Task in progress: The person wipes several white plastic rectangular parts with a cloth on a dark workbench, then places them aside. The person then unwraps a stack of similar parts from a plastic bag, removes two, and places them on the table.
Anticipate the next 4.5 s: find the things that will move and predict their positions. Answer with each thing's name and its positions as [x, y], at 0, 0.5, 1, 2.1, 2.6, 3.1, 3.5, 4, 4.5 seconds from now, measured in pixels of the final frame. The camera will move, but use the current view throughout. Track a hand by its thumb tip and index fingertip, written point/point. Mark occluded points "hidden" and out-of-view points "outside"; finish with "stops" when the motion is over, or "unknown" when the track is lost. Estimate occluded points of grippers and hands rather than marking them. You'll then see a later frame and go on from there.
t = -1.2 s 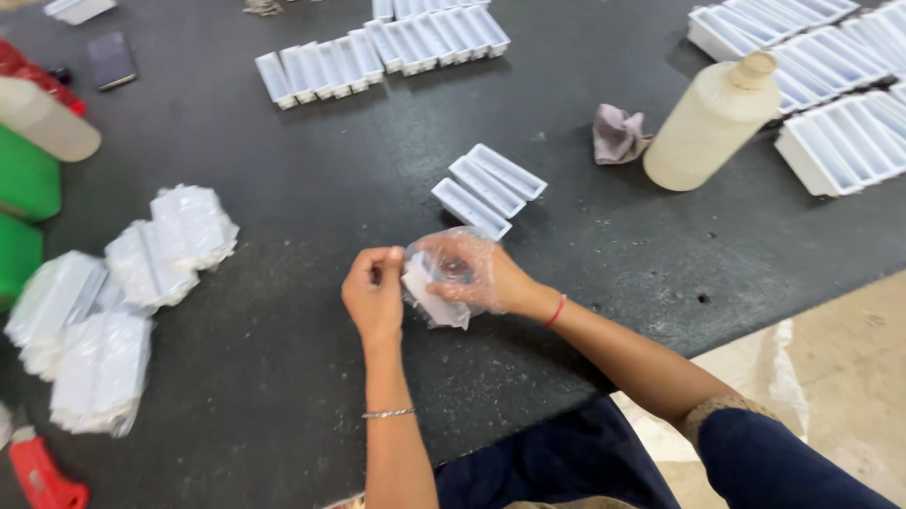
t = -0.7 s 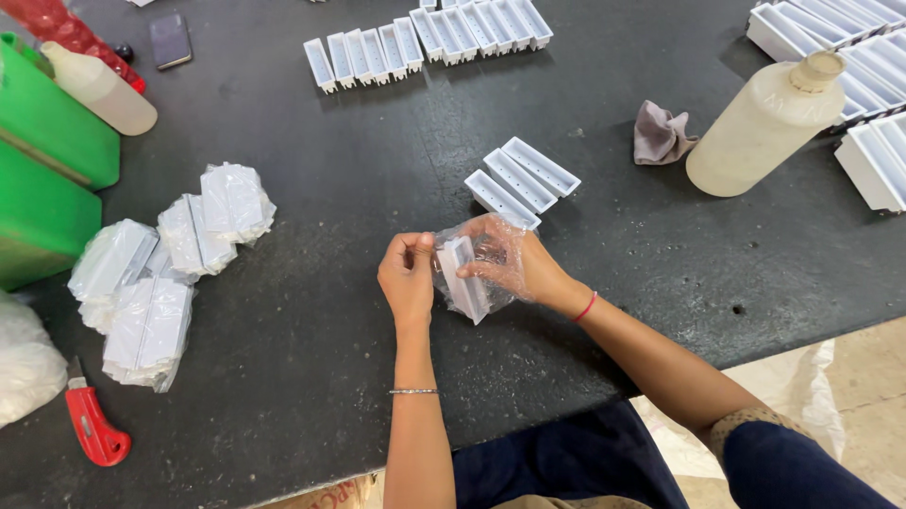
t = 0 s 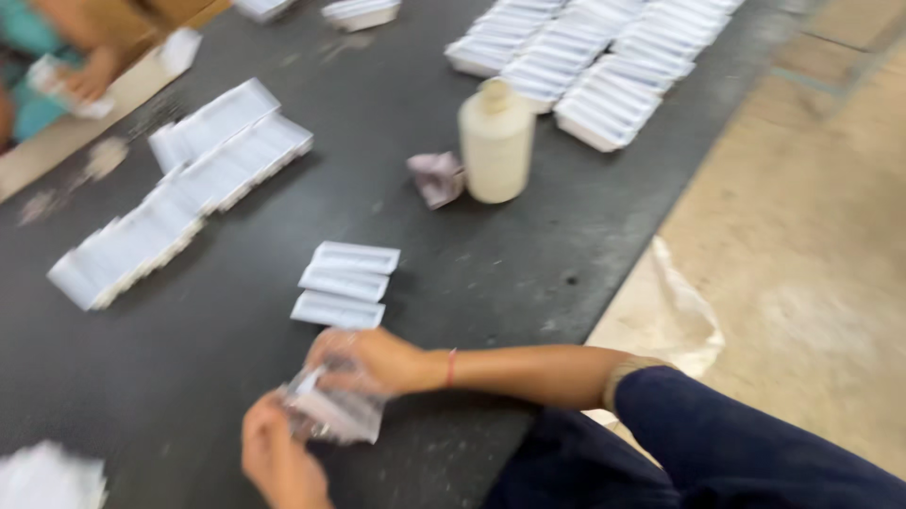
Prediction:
white rectangular plastic part: [334, 407] [336, 398] [321, 416] [379, 236] stops
clear plastic wrapper: [333, 397] [322, 386] [306, 397] [301, 418] [315, 436] [319, 370] [316, 370] [346, 400] [345, 420]
left hand: [279, 401]/[284, 391] [271, 408]/[272, 405] [245, 413]/[259, 408] [229, 435]/[233, 447] [261, 406]/[268, 408] [329, 381]/[314, 369] [329, 381]/[321, 368] outside outside
right hand: [326, 383]/[315, 369] [345, 372]/[327, 363] [340, 391]/[321, 380] [407, 222]/[411, 212] [326, 458]/[266, 401] [322, 387]/[299, 369] [341, 370]/[297, 374] [361, 379]/[338, 394] [363, 423]/[338, 417]

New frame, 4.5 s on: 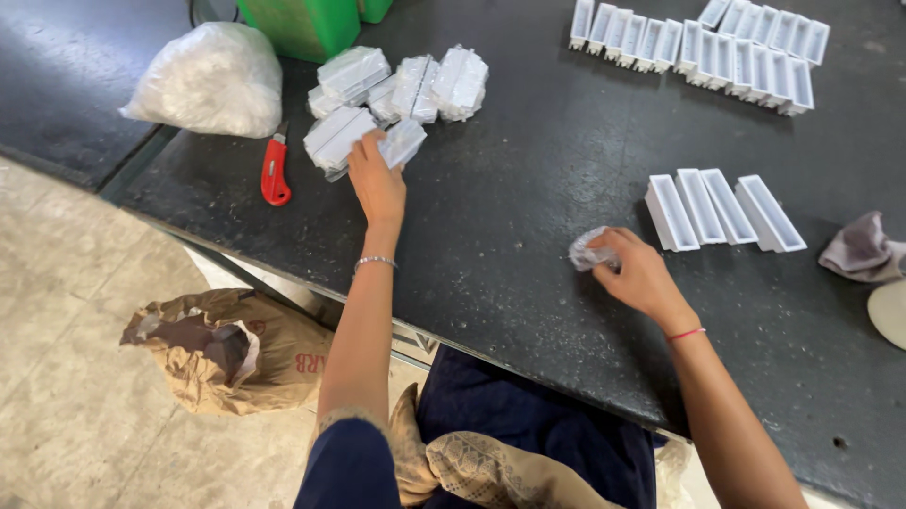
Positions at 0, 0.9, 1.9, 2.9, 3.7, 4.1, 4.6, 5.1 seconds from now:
clear plastic wrapper: [592, 250] outside hidden hidden hidden hidden hidden hidden
plastic-wrapped pack of white parts: [399, 143] [523, 211] [541, 193] [581, 196] [589, 193] stops
left hand: [404, 165]/[382, 130] [528, 233]/[525, 204] [551, 204]/[541, 172] [581, 214]/[585, 151] [584, 201]/[598, 162] [586, 201]/[583, 168] [584, 199]/[585, 176] [585, 200]/[588, 180]
right hand: [596, 266]/[592, 244] outside outside [589, 201]/[595, 207] [606, 195]/[600, 210] [609, 194]/[606, 202] [596, 197]/[595, 205] [604, 193]/[603, 198]

